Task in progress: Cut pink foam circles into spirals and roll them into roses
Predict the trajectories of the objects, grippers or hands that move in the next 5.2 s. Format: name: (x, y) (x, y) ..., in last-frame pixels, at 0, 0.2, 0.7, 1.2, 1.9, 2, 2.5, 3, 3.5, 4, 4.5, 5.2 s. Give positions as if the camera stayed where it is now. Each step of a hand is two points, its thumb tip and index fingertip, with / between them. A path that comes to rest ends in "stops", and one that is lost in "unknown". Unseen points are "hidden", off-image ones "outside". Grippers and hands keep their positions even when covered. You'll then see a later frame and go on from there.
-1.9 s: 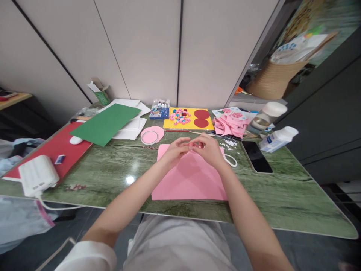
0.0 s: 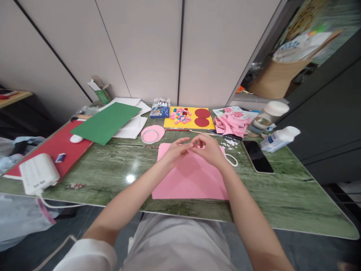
pink foam rose: (191, 148) (191, 148) (193, 148) (192, 150) (193, 149) (193, 150) (194, 150) (195, 150) (193, 154) stops
left hand: (193, 145)/(190, 139) (193, 146)/(190, 139) (193, 146)/(191, 140) (193, 149)/(191, 141) (195, 148)/(193, 142) (194, 149)/(192, 142) (195, 151)/(193, 142) (195, 150)/(193, 143) (194, 150)/(192, 143) stops
right hand: (192, 147)/(193, 146) (193, 147)/(190, 146) (193, 147)/(193, 146) (192, 150)/(189, 148) (193, 150)/(193, 148) (194, 150)/(192, 148) (194, 149)/(193, 149) (194, 151)/(195, 150) (195, 152)/(192, 151) (195, 155)/(194, 154) (196, 154)/(194, 153) (197, 153)/(194, 151)

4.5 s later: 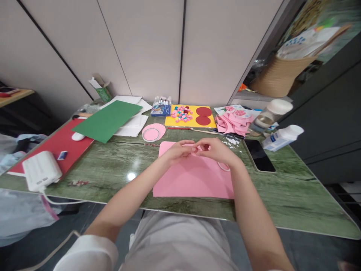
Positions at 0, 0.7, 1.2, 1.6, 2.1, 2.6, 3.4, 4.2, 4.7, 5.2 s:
pink foam rose: (195, 153) (195, 152) (194, 146) (195, 146) (192, 145) (194, 154) (196, 151) (196, 154) stops
left hand: (196, 150)/(195, 143) (196, 151)/(194, 144) (195, 147)/(191, 141) (195, 148)/(192, 141) (193, 144)/(190, 138) (194, 152)/(195, 144) (197, 150)/(195, 143) (197, 153)/(198, 147) stops
right hand: (198, 152)/(195, 151) (198, 151)/(195, 149) (199, 147)/(196, 148) (199, 148)/(197, 149) (198, 145)/(196, 146) (195, 152)/(193, 151) (198, 151)/(196, 150) (198, 154)/(196, 154) stops

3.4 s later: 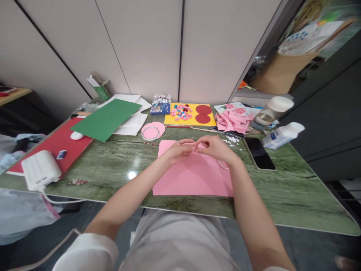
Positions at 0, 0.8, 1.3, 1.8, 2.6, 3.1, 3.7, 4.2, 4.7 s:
left hand: (197, 148)/(195, 142) (196, 152)/(198, 145) (195, 152)/(197, 145) (196, 154)/(198, 146) (195, 157)/(199, 150) (197, 154)/(198, 147) (192, 145)/(189, 138) (194, 155)/(193, 151) (192, 155)/(192, 151)
right hand: (198, 149)/(195, 148) (197, 152)/(196, 152) (197, 152)/(194, 150) (198, 154)/(195, 154) (197, 157)/(193, 154) (199, 154)/(197, 154) (195, 143)/(193, 143) (196, 151)/(196, 150) (196, 153)/(194, 148)

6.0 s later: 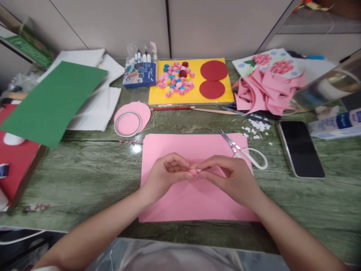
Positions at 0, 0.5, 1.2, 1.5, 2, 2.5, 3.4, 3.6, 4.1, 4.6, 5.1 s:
pink foam rose: (194, 171) (196, 174) (195, 173) (196, 173) (198, 176) (196, 175) (200, 185) (202, 189) (196, 179) (194, 176) (193, 176)
small white tape backing scrap: (199, 171) hidden hidden hidden (201, 176) (201, 178) (201, 180) (211, 157) hidden hidden hidden
left hand: (192, 176)/(186, 168) (196, 180)/(191, 173) (196, 177)/(190, 170) (197, 179)/(190, 171) (197, 182)/(191, 173) (197, 179)/(190, 170) (199, 192)/(196, 184) (200, 195)/(199, 189) (194, 185)/(193, 177) (193, 182)/(192, 175) (189, 183)/(190, 177)
right hand: (200, 173)/(196, 171) (202, 171)/(198, 173) (203, 172)/(199, 173) (204, 172)/(202, 176) (207, 174)/(202, 174) (206, 174)/(201, 175) (206, 177)/(207, 181) (221, 157)/(221, 158) (273, 127)/(269, 122) (266, 132)/(270, 116) (222, 165)/(225, 163)

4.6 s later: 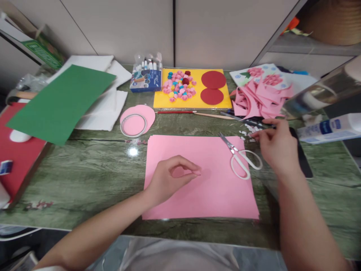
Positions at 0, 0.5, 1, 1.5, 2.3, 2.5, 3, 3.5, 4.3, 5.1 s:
left hand: (197, 178)/(196, 171) (194, 178)/(196, 172) (194, 181)/(201, 173) (195, 179)/(195, 168) (194, 171)/(187, 159) (194, 169)/(185, 156) (197, 171)/(188, 160) (197, 171)/(188, 160) (194, 169)/(187, 161) (196, 172)/(189, 160)
right hand: (261, 135)/(265, 122) (224, 162)/(226, 159) (205, 177)/(205, 174) (206, 174)/(207, 173) (207, 168)/(208, 169) (206, 170)/(208, 170) (203, 170)/(204, 169) (205, 172)/(202, 170) (203, 173)/(202, 174) (201, 171)/(202, 173)

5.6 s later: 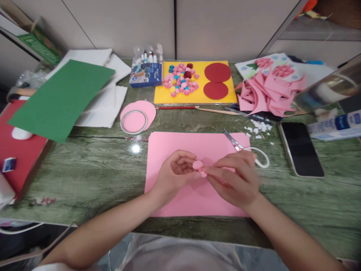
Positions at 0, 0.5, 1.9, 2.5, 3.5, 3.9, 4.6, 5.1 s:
left hand: (203, 176)/(195, 160) (202, 175)/(195, 161) (195, 169)/(196, 160) (192, 172)/(199, 164) (198, 168)/(196, 158) (196, 163)/(197, 156) (200, 174)/(195, 158) (200, 176)/(196, 163)
right hand: (206, 169)/(206, 170) (207, 170)/(207, 173) (205, 168)/(205, 171) (201, 171)/(203, 171) (204, 164)/(204, 170) (207, 161)/(205, 168) (206, 161)/(204, 168) (203, 168)/(202, 168)

